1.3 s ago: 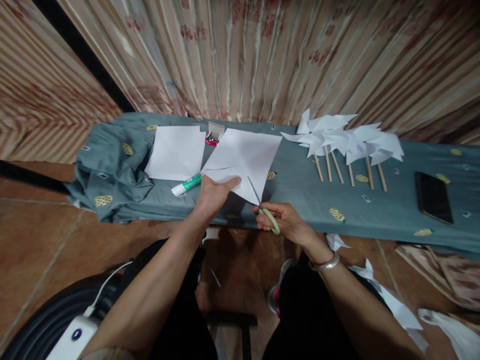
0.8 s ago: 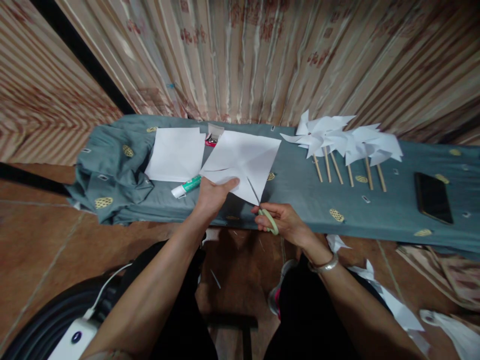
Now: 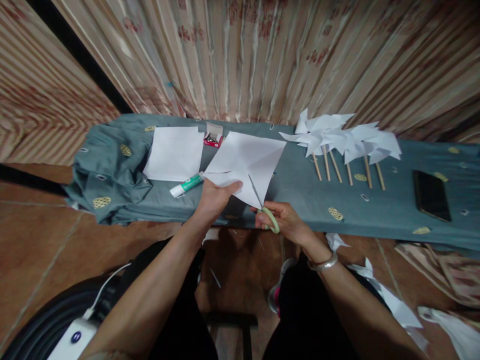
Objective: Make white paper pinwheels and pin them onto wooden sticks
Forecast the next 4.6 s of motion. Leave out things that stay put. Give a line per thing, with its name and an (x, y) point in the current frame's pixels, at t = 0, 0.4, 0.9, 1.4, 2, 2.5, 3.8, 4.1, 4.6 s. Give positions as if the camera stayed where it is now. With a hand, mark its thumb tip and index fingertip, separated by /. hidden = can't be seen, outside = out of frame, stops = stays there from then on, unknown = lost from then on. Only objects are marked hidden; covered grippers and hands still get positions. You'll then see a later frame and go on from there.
white paper square with diagonal slits: (245, 167) (245, 167) (244, 166) (246, 168) (245, 168) (243, 168) (259, 190) (267, 173) (255, 157)
scissors with light green handles: (263, 207) (262, 207) (261, 206) (262, 206) (261, 206) (259, 207) (296, 183) (311, 171) (296, 168)
left hand: (243, 182)/(236, 169) (243, 182)/(234, 166) (243, 182)/(233, 165) (245, 183)/(234, 165) (244, 183)/(234, 166) (242, 181)/(233, 173) (247, 196)/(245, 190) (253, 182)/(251, 178) (257, 173)/(254, 173)
right hand: (252, 216)/(253, 220) (251, 217)/(252, 219) (250, 217)/(252, 219) (250, 217)/(254, 219) (249, 218)/(252, 218) (250, 220)/(250, 218) (284, 196)/(283, 189) (289, 184)/(293, 178) (278, 172)/(279, 168)

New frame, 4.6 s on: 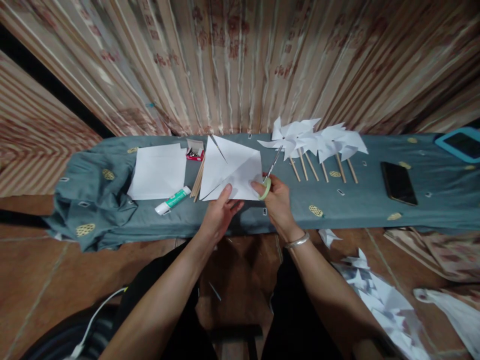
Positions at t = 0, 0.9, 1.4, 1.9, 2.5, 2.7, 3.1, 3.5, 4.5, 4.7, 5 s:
white paper square with diagonal slits: (232, 170) (201, 167) (210, 171) (211, 172) (208, 172) (208, 173) (207, 173) (205, 172) (204, 169) stops
scissors with light green handles: (269, 176) (244, 222) (242, 222) (241, 222) (240, 222) stops
left hand: (234, 184)/(234, 184) (190, 173)/(195, 170) (196, 176)/(202, 174) (197, 176)/(203, 175) (196, 177)/(199, 172) (195, 178)/(198, 172) (195, 178)/(197, 173) (208, 181)/(203, 172) (209, 186)/(203, 173) stops
right hand: (253, 181)/(256, 176) (238, 235)/(235, 232) (236, 236)/(234, 233) (234, 235)/(234, 234) (234, 236)/(235, 233) (234, 235)/(235, 232) (233, 236)/(235, 232) stops

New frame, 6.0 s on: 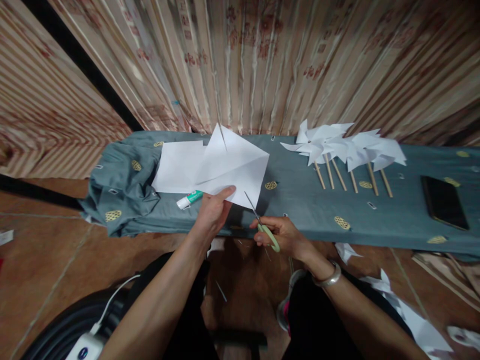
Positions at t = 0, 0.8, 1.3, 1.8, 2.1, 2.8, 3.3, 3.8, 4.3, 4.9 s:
white paper square with diagonal slits: (230, 167) (247, 176) (245, 176) (247, 176) (248, 176) (247, 176) (242, 177) (239, 183) (272, 214) (270, 175)
scissors with light green handles: (259, 222) (266, 218) (264, 219) (266, 218) (266, 218) (264, 218) (263, 222) (309, 211) (307, 201) (305, 180)
left hand: (240, 186)/(232, 174) (253, 195)/(244, 182) (252, 194)/(243, 182) (254, 197)/(245, 183) (255, 197)/(245, 183) (253, 197)/(244, 183) (249, 194)/(239, 180) (239, 200)/(233, 182) (264, 235)/(262, 218) (268, 209)/(259, 188)
right hand: (252, 238)/(251, 232) (255, 230)/(251, 226) (253, 231)/(251, 225) (255, 230)/(253, 226) (255, 229)/(255, 226) (254, 227)/(253, 224) (255, 236)/(253, 234) (304, 219)/(294, 218) (296, 218)/(296, 208) (285, 183)/(290, 177)

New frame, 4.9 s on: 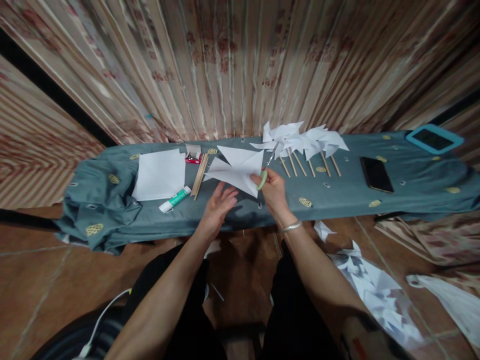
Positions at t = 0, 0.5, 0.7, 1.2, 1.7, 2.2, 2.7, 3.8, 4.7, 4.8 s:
white paper square with diagonal slits: (238, 170) (223, 170) (219, 164) (229, 164) (229, 166) (229, 166) (228, 166) (232, 170) stops
scissors with light green handles: (265, 170) (257, 183) (257, 196) (254, 203) (252, 202) stops
left hand: (235, 196)/(230, 182) (230, 183)/(221, 174) (227, 176)/(217, 167) (235, 177)/(224, 167) (235, 178)/(221, 166) (235, 179)/(225, 168) (233, 178)/(227, 174) (236, 183)/(231, 178) stops
right hand: (249, 175)/(255, 170) (246, 185)/(247, 188) (248, 203)/(249, 208) (248, 209)/(249, 216) (246, 208)/(248, 217) (245, 208)/(248, 216) (243, 214)/(247, 216) (242, 211)/(245, 216) (239, 210)/(243, 212) (239, 209)/(243, 211)

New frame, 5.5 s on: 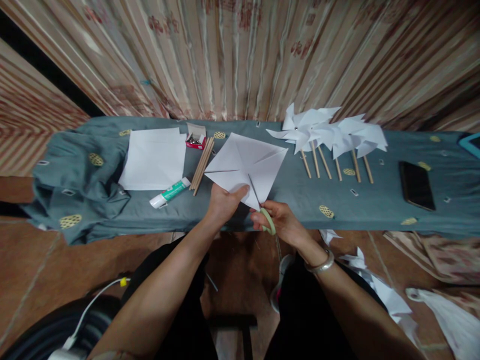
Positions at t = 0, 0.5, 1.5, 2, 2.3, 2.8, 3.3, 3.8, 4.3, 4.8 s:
white paper square with diagonal slits: (246, 169) (245, 170) (241, 170) (230, 169) (244, 181) (245, 184) stops
scissors with light green handles: (261, 207) (260, 206) (259, 207) (290, 206) (305, 187) (306, 183) (308, 188) stops
green and white glue stick: (170, 193) (170, 193) (170, 193) (170, 193) (170, 193) (170, 193) (170, 193) (170, 193) (173, 190) (191, 189)
left hand: (248, 186)/(242, 178) (247, 186)/(240, 177) (246, 186)/(238, 174) (238, 181)/(227, 170) (251, 193)/(241, 184) (233, 190)/(220, 169) (246, 219)/(253, 207) (249, 215)/(253, 206) (183, 194)/(180, 182) (188, 201)/(187, 192)
right hand: (247, 219)/(252, 217) (246, 217)/(252, 216) (244, 219)/(251, 217) (285, 215)/(288, 203) (307, 198)/(314, 189) (306, 194)/(313, 192) (306, 193)/(307, 189) (258, 221)/(252, 203) (252, 222)/(252, 204) (248, 210)/(248, 196)

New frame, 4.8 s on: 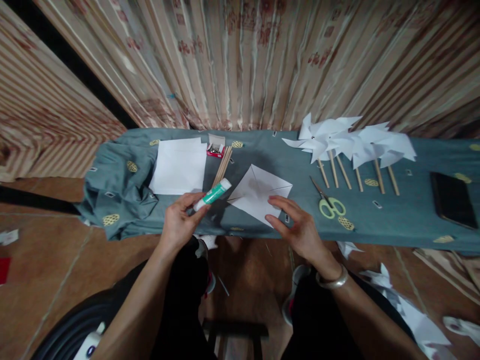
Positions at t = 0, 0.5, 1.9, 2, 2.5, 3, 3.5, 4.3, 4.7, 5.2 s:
green and white glue stick: (212, 195) (267, 207) (272, 188) (274, 187) (273, 189) (271, 194) (270, 196) (269, 197) (271, 193) (272, 192)
left hand: (210, 206)/(209, 198) (252, 215)/(251, 209) (259, 216)/(268, 208) (259, 216)/(267, 208) (259, 215)/(269, 210) (260, 215)/(267, 214) (261, 215)/(269, 210) (261, 217)/(267, 215) stops
right hand: (266, 217)/(265, 203) (273, 199)/(267, 201) (266, 193)/(270, 184) (269, 191)/(272, 183) (267, 193)/(271, 186) (270, 199)/(266, 188) (271, 203)/(262, 191) (267, 201)/(262, 192) (266, 198)/(268, 193) (267, 193)/(269, 192)

